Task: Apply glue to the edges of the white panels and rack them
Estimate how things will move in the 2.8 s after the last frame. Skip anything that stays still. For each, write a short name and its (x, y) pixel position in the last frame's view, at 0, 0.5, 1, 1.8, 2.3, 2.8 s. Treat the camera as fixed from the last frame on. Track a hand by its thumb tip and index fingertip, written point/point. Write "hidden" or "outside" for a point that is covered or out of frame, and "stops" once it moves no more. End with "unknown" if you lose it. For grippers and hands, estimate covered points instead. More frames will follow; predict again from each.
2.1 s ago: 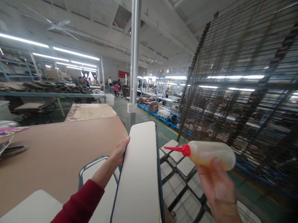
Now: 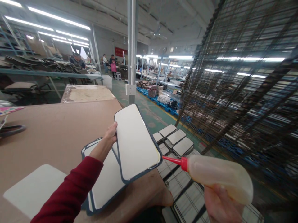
white panel with dark blue edging: (136, 142) (133, 133) (140, 132) (151, 147) (142, 152) (130, 161)
glue squeeze bottle with red nozzle: (217, 175) (207, 164) (162, 152) (169, 159) (189, 171) (219, 150)
left hand: (117, 123)/(122, 121) (112, 124)/(115, 122) (124, 140)/(129, 133) (141, 140)/(139, 129) (150, 139)/(149, 138) (141, 144)/(143, 146)
right hand: (203, 176)/(219, 181) (208, 168)/(208, 161) (167, 153)/(164, 148) (176, 160)/(172, 155) (198, 171)/(191, 164) (225, 154)/(230, 145)

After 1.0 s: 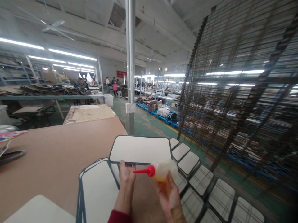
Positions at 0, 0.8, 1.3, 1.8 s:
white panel with dark blue edging: (141, 150) (152, 166) (143, 172) (130, 185)
glue squeeze bottle with red nozzle: (163, 171) (172, 179) (195, 192) (219, 165)
left hand: (124, 159)/(129, 151) (142, 159)/(139, 147) (150, 157)/(150, 155) (140, 164)/(143, 165)
right hand: (169, 171)/(166, 167) (179, 180)/(175, 174) (204, 191)/(196, 184) (225, 170)/(229, 159)

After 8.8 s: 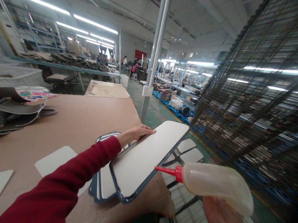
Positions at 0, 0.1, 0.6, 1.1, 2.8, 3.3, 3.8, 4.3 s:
white panel with dark blue edging: (149, 155) (150, 154) (152, 151) (151, 146) (140, 158) (136, 154) (145, 153) (152, 163)
glue squeeze bottle with red nozzle: (214, 183) (214, 183) (211, 186) hidden (191, 154) (177, 164) (163, 165) (187, 157)
left hand: (158, 133)/(155, 136) (159, 132)/(156, 136) (160, 131)/(156, 133) (157, 127)/(153, 129) (148, 138)/(153, 133) (143, 135)/(148, 130) (147, 137)/(153, 133) (157, 143)/(164, 142)
right hand: (206, 188)/(210, 183) (206, 188)/(208, 183) (203, 195)/(212, 183) unknown

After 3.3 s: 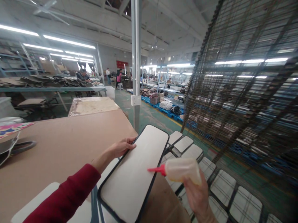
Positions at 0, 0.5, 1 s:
white panel with dark blue edging: (137, 170) (147, 166) (156, 175)
glue squeeze bottle with red nozzle: (181, 170) (167, 175) (188, 159)
left hand: (140, 148)/(145, 141) (145, 148)/(150, 142) (156, 152)/(164, 148)
right hand: (185, 171)/(191, 161) (172, 171)/(181, 159) (187, 165)/(196, 156)

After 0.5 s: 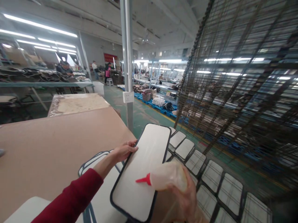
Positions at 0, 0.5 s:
white panel with dark blue edging: (144, 168) (155, 176)
glue squeeze bottle with red nozzle: (167, 177) (186, 157)
left hand: (142, 150)/(146, 141) (154, 152)/(160, 147)
right hand: (172, 171)/(180, 158) (186, 164)/(193, 154)

